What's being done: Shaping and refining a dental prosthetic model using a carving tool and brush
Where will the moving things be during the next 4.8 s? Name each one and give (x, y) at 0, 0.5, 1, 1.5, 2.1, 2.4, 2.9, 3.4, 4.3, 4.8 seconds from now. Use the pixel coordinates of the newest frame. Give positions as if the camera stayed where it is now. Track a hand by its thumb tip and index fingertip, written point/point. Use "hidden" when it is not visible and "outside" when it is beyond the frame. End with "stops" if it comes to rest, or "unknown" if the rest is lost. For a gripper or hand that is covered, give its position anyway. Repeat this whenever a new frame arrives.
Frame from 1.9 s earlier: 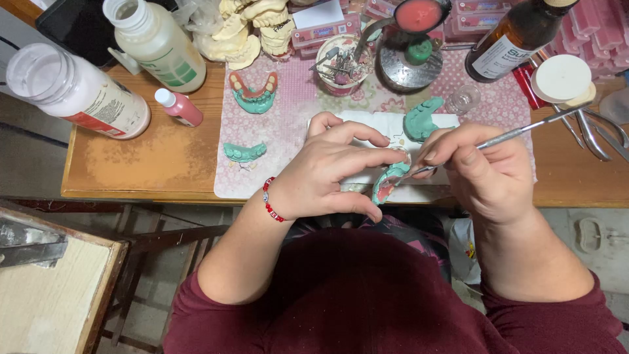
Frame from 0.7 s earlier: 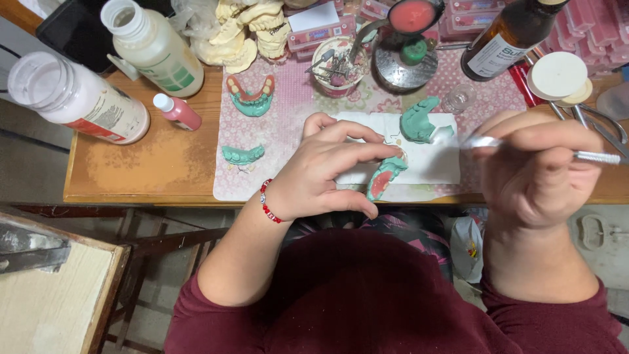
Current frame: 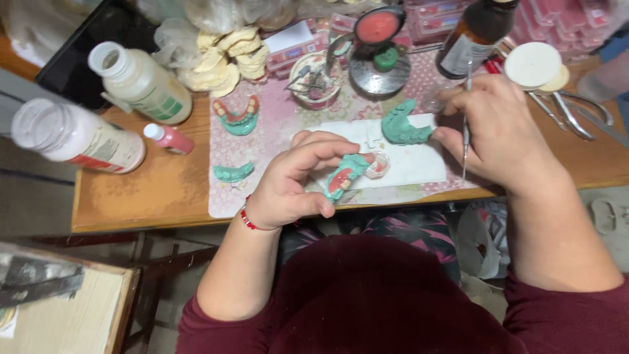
metal double-ended carving spatula: (466, 123) (478, 154) (403, 195) (404, 203) (402, 205) (401, 199) (441, 179) (399, 193) (479, 196) (530, 142)
left hand: (333, 213)/(351, 149) (338, 218)/(356, 154) (349, 222)/(360, 157) (349, 222)/(360, 158) (349, 220)/(360, 157) (350, 220)/(359, 157) (350, 219)/(359, 155) (354, 213)/(358, 154) (356, 216)/(358, 153) (352, 219)/(344, 152)
right hand: (438, 135)/(454, 109) (440, 189)/(455, 167) (387, 248)/(388, 213) (387, 258)/(388, 225) (381, 253)/(389, 222) (379, 247)/(386, 218) (413, 216)/(421, 203) (380, 249)/(387, 216) (459, 189)/(426, 170) (506, 126)/(490, 116)

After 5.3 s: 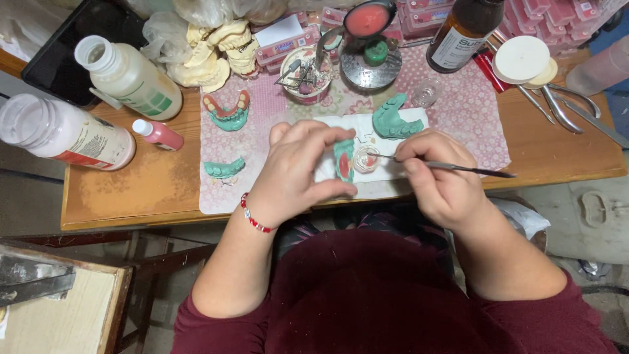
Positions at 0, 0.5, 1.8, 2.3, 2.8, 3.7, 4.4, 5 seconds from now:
green dental cast with pink acrylic and two teeth: (344, 161) (367, 210) (368, 212) (349, 200) (360, 170) (360, 182) (344, 178) (338, 171)
metal double-ended carving spatula: (440, 165) (431, 159) (487, 185) (486, 106) (530, 131) (442, 206) (417, 232) (387, 245)
left hand: (358, 197)/(346, 132) (362, 242)/(379, 197) (367, 245)/(380, 196) (347, 244)/(358, 177) (364, 209)/(353, 137) (369, 223)/(345, 148) (369, 194)/(320, 167) (368, 173)/(312, 171)
right hand: (409, 156)/(400, 157) (401, 156)/(396, 161) (472, 177)/(449, 171) (474, 101)/(463, 99) (502, 113)/(495, 106) (438, 217)/(425, 203) (418, 256)/(410, 220) (379, 256)/(375, 228)

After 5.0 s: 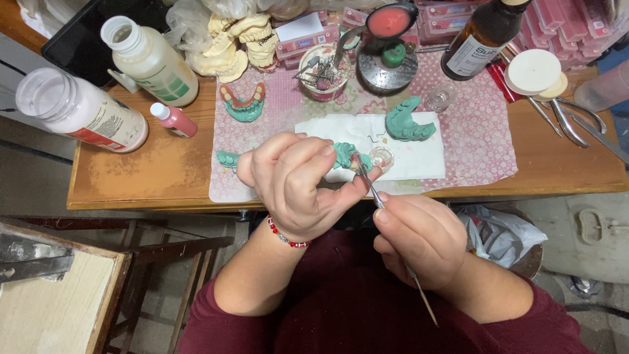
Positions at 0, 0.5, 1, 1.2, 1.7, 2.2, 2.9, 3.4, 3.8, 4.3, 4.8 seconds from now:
green dental cast with pink acrylic and two teeth: (351, 158) (347, 154) (371, 150) (380, 148) (375, 154) (374, 161) (375, 164) stops
metal double-ended carving spatula: (393, 234) (417, 228) (487, 107) (469, 105) (486, 107) (425, 188) (438, 186) (437, 181) (435, 185) (434, 177) (431, 182)
left hand: (379, 162)/(326, 155) (369, 165)/(321, 144) (382, 182)/(359, 124) (383, 181)/(372, 121) (373, 187)/(375, 124) (374, 192)/(376, 131) (377, 196)/(377, 135) stops
right hand: (384, 245)/(382, 217) (414, 247)/(405, 220) (474, 103)/(476, 100) (456, 113)/(460, 105) (472, 122)/(469, 109) (415, 209)/(421, 213) (422, 207)/(433, 217) (421, 204)/(433, 215) (420, 209)/(428, 205) (418, 207)/(427, 202) (413, 212)/(422, 214)

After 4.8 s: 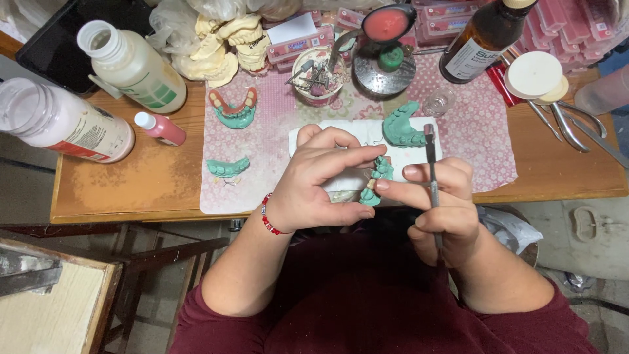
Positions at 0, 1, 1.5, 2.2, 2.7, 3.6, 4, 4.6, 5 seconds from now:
green dental cast with pink acrylic and two teeth: (375, 182) (377, 182) (377, 181) (379, 183) (378, 181) (371, 160) (373, 159) (366, 164) (366, 163)
metal double-ended carving spatula: (435, 200) (440, 206) (437, 209) (442, 208) (457, 207) (514, 119) (506, 116) (444, 225) (451, 223)
left hand: (375, 213)/(380, 149) (375, 217)/(379, 150) (374, 216)/(379, 150) (373, 223)/(379, 151) (376, 221)/(375, 149) (380, 195)/(362, 133) (383, 195)/(362, 133) (382, 196)/(349, 143) (382, 196)/(348, 141)
right hand: (417, 232)/(425, 231) (419, 227)/(431, 235) (416, 223)/(425, 232) (421, 231)/(432, 238) (434, 224)/(447, 221) (495, 99)/(475, 105) (492, 99)/(472, 107) (437, 232)/(416, 206) (446, 233)/(420, 204)

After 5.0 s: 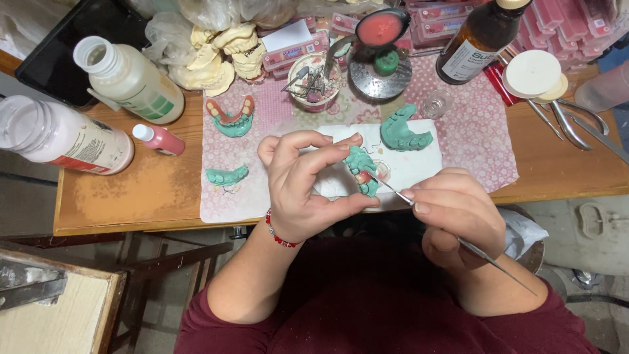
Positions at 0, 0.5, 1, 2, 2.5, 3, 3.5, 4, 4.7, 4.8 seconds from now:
green dental cast with pink acrylic and two teeth: (362, 170) (362, 168) (366, 169) (366, 172) (367, 177) (368, 178) (369, 182) (370, 186) (374, 201) (374, 202)
metal double-ended carving spatula: (447, 230) (435, 242) (459, 220) (484, 210) (462, 202) (464, 201) (471, 190) (475, 195) (481, 192) (482, 191)
left hand: (379, 203)/(342, 149) (381, 200)/(342, 148) (380, 198)/(351, 145) (378, 201)/(354, 145) (377, 210)/(357, 147) (376, 212)/(357, 149) (374, 218)/(361, 152) (373, 225)/(364, 155) (371, 234)/(380, 172) (370, 235)/(380, 173)
right hand: (442, 241)/(417, 211) (420, 252)/(408, 216) (455, 227)/(422, 199) (486, 215)/(451, 198) (462, 207)/(434, 197) (467, 207)/(441, 196) (473, 193)/(451, 188) (471, 202)/(453, 194) (472, 202)/(450, 199) (471, 201)/(448, 196)

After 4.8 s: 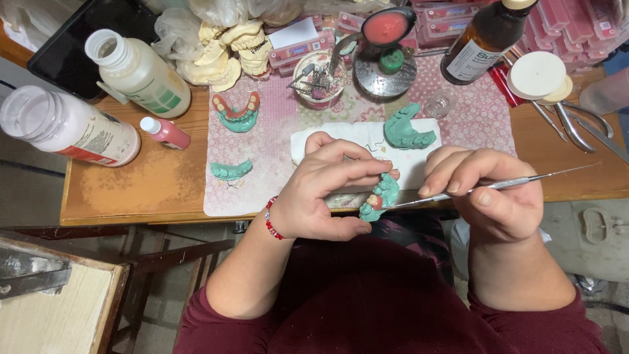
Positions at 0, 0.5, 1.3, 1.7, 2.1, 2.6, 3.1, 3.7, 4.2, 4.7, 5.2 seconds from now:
green dental cast with pink acrylic and two teeth: (379, 198) (380, 205) (377, 207) (369, 190) (369, 187) (369, 172) (371, 169) (373, 174) stops
metal double-ended carving spatula: (488, 187) (495, 182) (513, 171) (429, 217) (423, 213) (482, 140) (477, 122) (428, 200) (440, 205) (433, 195) (438, 193)
left hand: (375, 230)/(386, 169) (374, 230)/(392, 176) (371, 237)/(390, 179) (371, 227)/(372, 157) (371, 226)/(372, 155) (378, 207)/(366, 141) (381, 200)/(372, 138) (379, 210)/(371, 142) stops
right hand: (478, 197)/(454, 192) (477, 197)/(454, 195) (517, 178)/(487, 166) (418, 249)/(413, 231) (408, 252)/(408, 228) (449, 135)/(469, 115) (442, 141)/(459, 121) (411, 236)/(415, 219) (425, 235)/(426, 221) (415, 226)/(418, 212) (418, 226)/(424, 211)

